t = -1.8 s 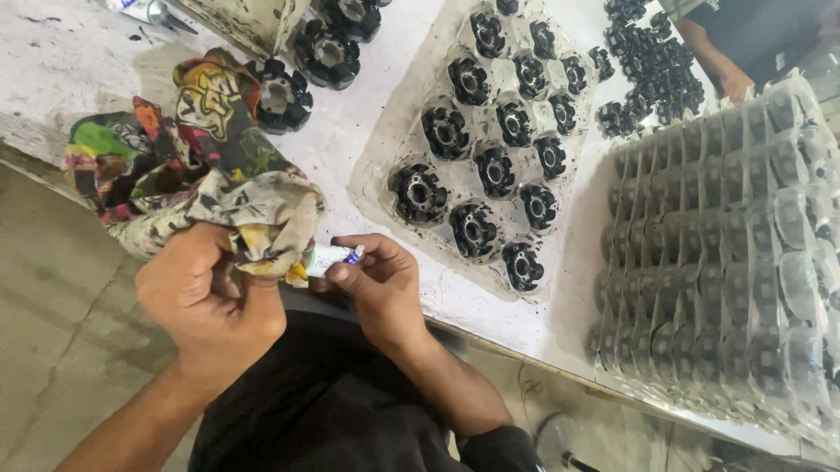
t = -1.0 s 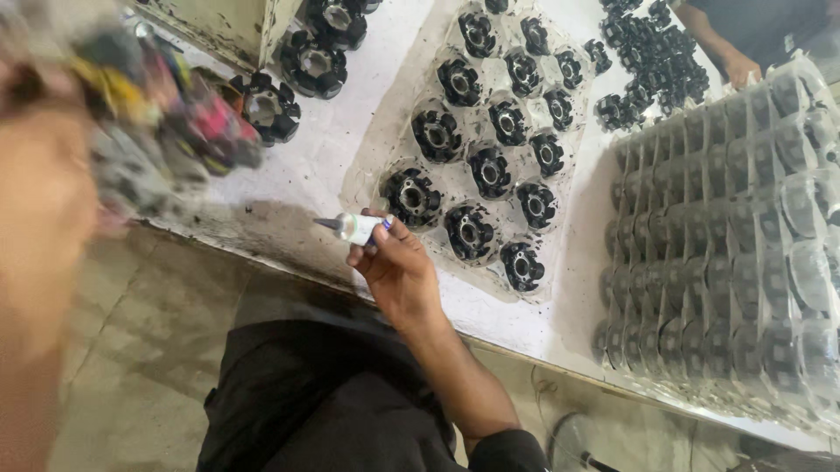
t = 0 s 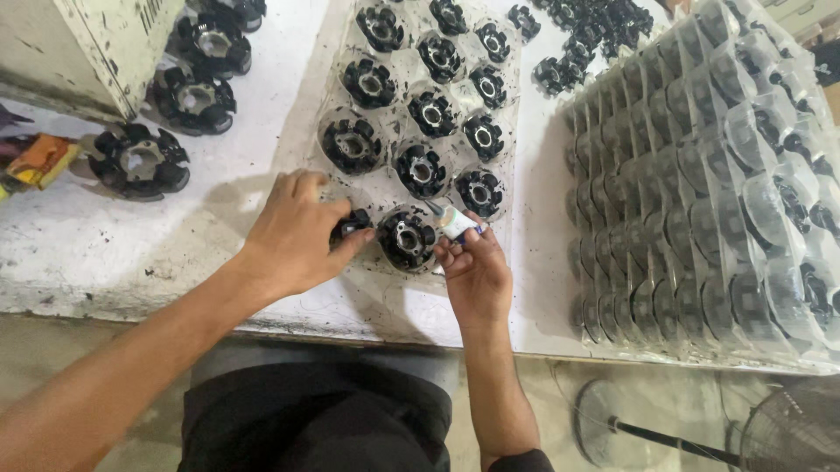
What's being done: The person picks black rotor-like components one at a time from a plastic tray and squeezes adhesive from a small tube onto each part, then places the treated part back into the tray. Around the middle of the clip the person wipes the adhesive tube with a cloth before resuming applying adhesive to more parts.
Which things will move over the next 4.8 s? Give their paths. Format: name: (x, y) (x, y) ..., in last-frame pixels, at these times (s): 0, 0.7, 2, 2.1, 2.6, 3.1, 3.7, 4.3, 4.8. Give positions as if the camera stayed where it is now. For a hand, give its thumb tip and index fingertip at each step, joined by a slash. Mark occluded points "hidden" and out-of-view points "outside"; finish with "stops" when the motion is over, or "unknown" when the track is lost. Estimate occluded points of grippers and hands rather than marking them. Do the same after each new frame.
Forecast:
white and blue adhesive tube: (455, 222) (449, 221) (445, 241) (445, 242) (451, 243) (439, 245) (452, 235) (470, 228) (476, 234)
black rotor-like component: (344, 226) (369, 134) (391, 143) (391, 143) (374, 167) (374, 167) (358, 148) (355, 170) (355, 170)
black rotor-like component: (352, 143) (352, 143) (352, 143) (352, 143) (352, 143) (352, 143) (352, 143) (352, 143) (383, 150)
left hand: (368, 241)/(344, 214) (315, 129)/(363, 102) (352, 152)/(392, 144) (341, 150)/(386, 142) (306, 161)/(358, 143) (310, 158)/(359, 153) (301, 139)/(339, 140) (382, 178)/(342, 150) (372, 189)/(369, 104)
right hand: (476, 236)/(469, 213) (460, 241)/(481, 225) (457, 250)/(476, 251) (457, 252)/(476, 253) (460, 255)/(481, 258) (450, 256)/(468, 259) (461, 248)/(481, 240) (488, 239)/(491, 224) (483, 248)/(503, 238)

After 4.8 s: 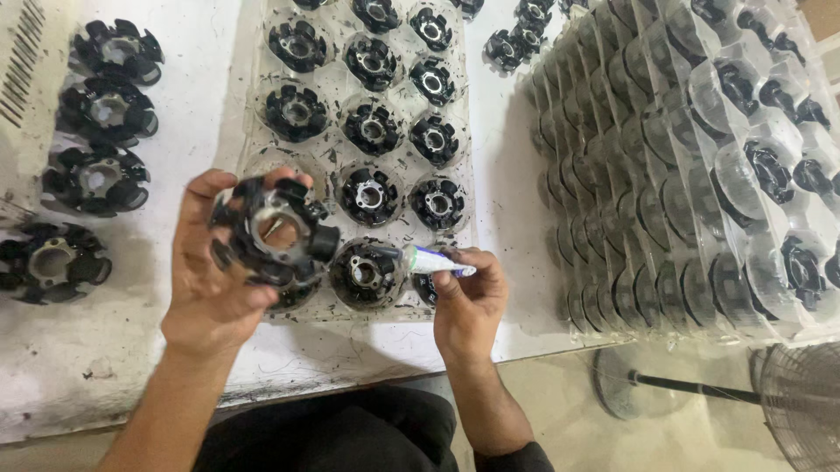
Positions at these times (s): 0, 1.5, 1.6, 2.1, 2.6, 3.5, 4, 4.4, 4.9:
white and blue adhesive tube: (430, 261) (396, 330) (394, 328) (398, 324) (391, 321) (438, 296) (466, 267) (467, 266) (426, 303)
black rotor-like component: (276, 233) (283, 283) (280, 276) (281, 276) (283, 277) (294, 187) (286, 183) stops
black rotor-like component: (369, 195) (369, 195) (369, 195) (369, 195) (369, 195) (369, 195) (369, 195) (332, 245) (302, 215)
left hand: (266, 286)/(254, 178) (228, 277)/(296, 240) (216, 264)/(276, 227) (232, 265)/(288, 231) (236, 263)/(289, 235) (282, 156)/(296, 147) (399, 225)/(370, 199) (357, 290)/(315, 239) (232, 214)/(304, 140)
right hand: (440, 275)/(460, 260) (416, 346)/(424, 357) (415, 342)/(422, 353) (406, 337)/(423, 354) (406, 333)/(418, 348) (448, 310)/(470, 314) (483, 288)/(502, 277) (476, 286)/(499, 273) (433, 315)/(460, 311)

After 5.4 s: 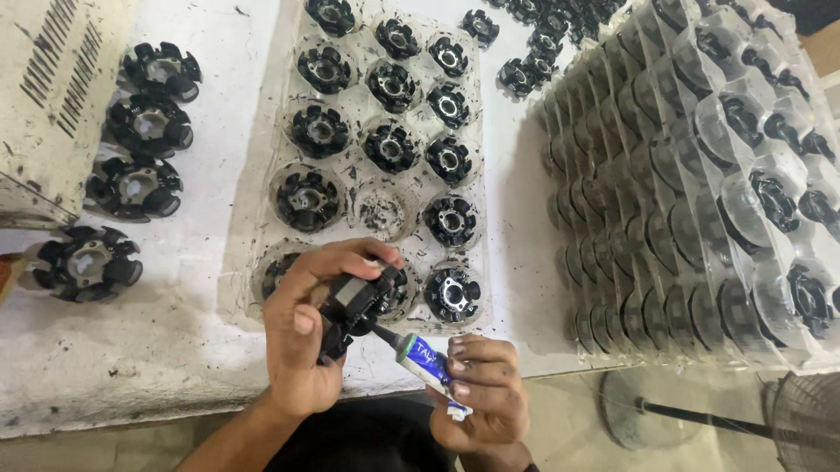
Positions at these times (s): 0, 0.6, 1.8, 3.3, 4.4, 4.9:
white and blue adhesive tube: (427, 363) (424, 367) (431, 355) (489, 284) (444, 362) (436, 363)
black rotor-like component: (354, 305) (355, 306) (346, 299) (388, 211) stops
black rotor-like component: (391, 288) (391, 288) (391, 288) (391, 288) (367, 307) (371, 309)
left hand: (305, 309)/(368, 266) (322, 312)/(377, 277) (293, 281)/(338, 256) (397, 320)/(382, 291) (332, 311)/(372, 271) (349, 321)/(384, 283)
right hand: (431, 378)/(459, 387) (434, 380)/(454, 391) (433, 369)/(460, 383) (502, 299)/(505, 277) (451, 370)/(476, 377) (443, 373)/(466, 377)

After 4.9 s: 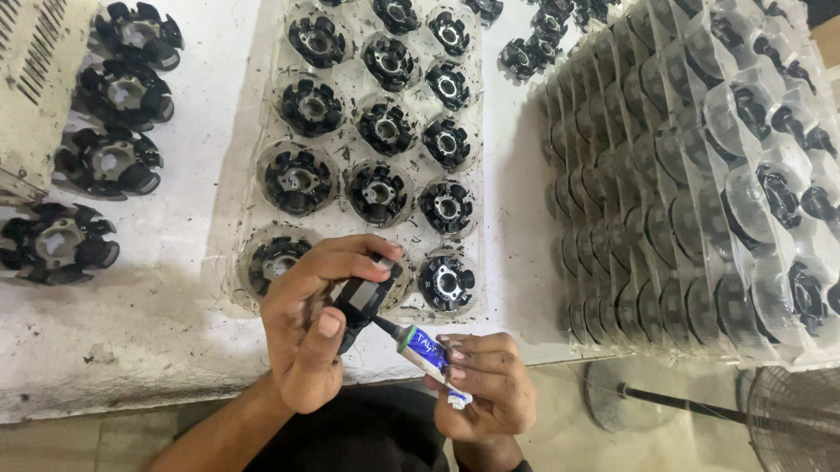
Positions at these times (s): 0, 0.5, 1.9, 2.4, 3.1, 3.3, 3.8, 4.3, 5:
white and blue adhesive tube: (427, 354) (429, 351) (429, 335) (531, 293) (538, 248) (501, 222) (440, 275) (436, 282) (440, 282)
black rotor-like component: (360, 299) (359, 291) (347, 281) (378, 275) stops
black rotor-like component: (446, 282) (446, 282) (446, 282) (446, 282) (444, 273) (398, 186) (368, 219) (376, 237) (356, 229)
left hand: (335, 312)/(374, 272) (328, 297)/(370, 261) (294, 261)/(341, 242) (379, 253)/(389, 239) (454, 301)/(436, 270) (394, 230)/(381, 142) (340, 216)/(373, 174) (357, 236)/(387, 193) (292, 205)/(337, 167)
right hand: (433, 364)/(457, 369) (433, 362)/(458, 368) (434, 344)/(457, 353) (541, 311)/(564, 310) (551, 262)/(562, 250) (513, 240)/(526, 228) (441, 290)/(469, 294) (437, 292)/(468, 301) (447, 293)/(476, 302)

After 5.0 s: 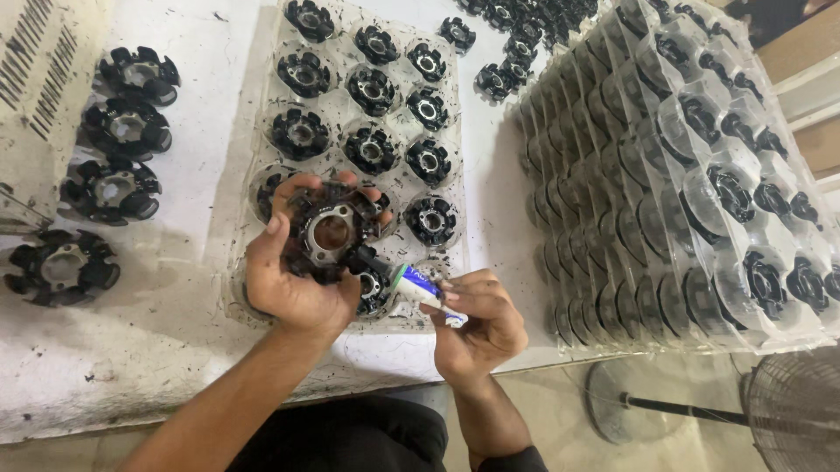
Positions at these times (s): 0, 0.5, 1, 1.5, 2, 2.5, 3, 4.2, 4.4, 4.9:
white and blue adhesive tube: (420, 287) (424, 291) (421, 291) (546, 296) (541, 278) (444, 269) (436, 304) (448, 298) (444, 307) (441, 306)
black rotor-like component: (332, 233) (339, 243) (343, 241) (440, 299) (436, 291) stops
black rotor-like component: (430, 219) (430, 219) (430, 219) (430, 219) (451, 239) (367, 204) (388, 246) (369, 243) stops
left hand: (276, 218)/(317, 183) (285, 224)/(331, 200) (288, 216)/(333, 201) (441, 292)/(447, 286) (469, 255)/(449, 239) (336, 206)/(367, 153) (373, 257)/(398, 227) (309, 225)/(357, 200) (320, 231)/(364, 211) (323, 229)/(363, 214)
right hand: (427, 297)/(454, 303) (424, 302)/(455, 312) (426, 299)/(453, 307) (552, 312)/(578, 315) (548, 298)/(567, 293) (452, 286)/(475, 284) (433, 314)/(465, 325) (446, 309)/(477, 320) (446, 311)/(475, 325) (441, 312)/(470, 326)

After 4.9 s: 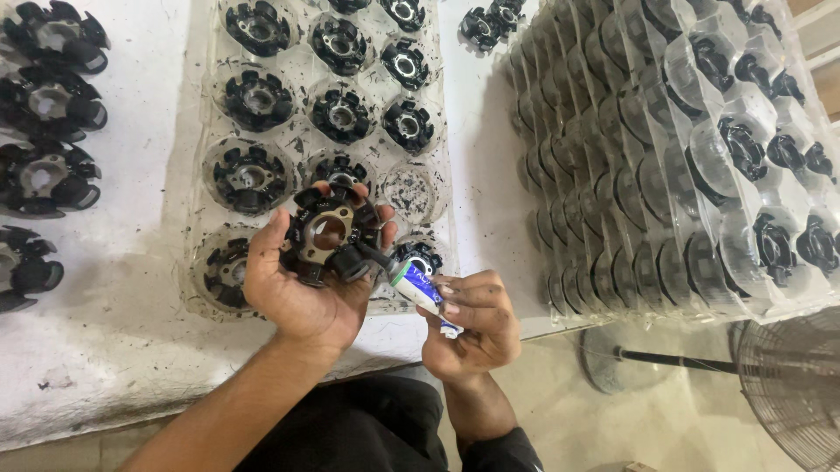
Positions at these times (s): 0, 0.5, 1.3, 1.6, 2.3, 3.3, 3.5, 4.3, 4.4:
white and blue adhesive tube: (419, 287) (462, 286) (454, 219) (426, 221) (393, 244) (365, 295) (366, 308) (377, 307) (377, 307)
black rotor-like component: (329, 232) (343, 200) (413, 190) stops
black rotor-like component: (257, 100) (257, 100) (257, 100) (255, 104) (254, 184) (249, 257) (230, 269) (261, 266) (258, 264)
left hand: (276, 211)/(323, 190) (299, 169)/(346, 162) (299, 110)/(281, 103) (284, 120)/(245, 107) (193, 166)/(263, 118) (223, 261)/(244, 200) (233, 284)/(251, 224) (261, 273)/(290, 228) (261, 272)/(289, 227)
right hand: (419, 293)/(450, 308) (467, 294)/(498, 299) (481, 220)/(468, 210) (455, 217)/(442, 208) (398, 260)/(422, 247) (370, 305)/(401, 310) (371, 316)/(399, 326) (383, 312)/(407, 325) (384, 312)/(408, 326)

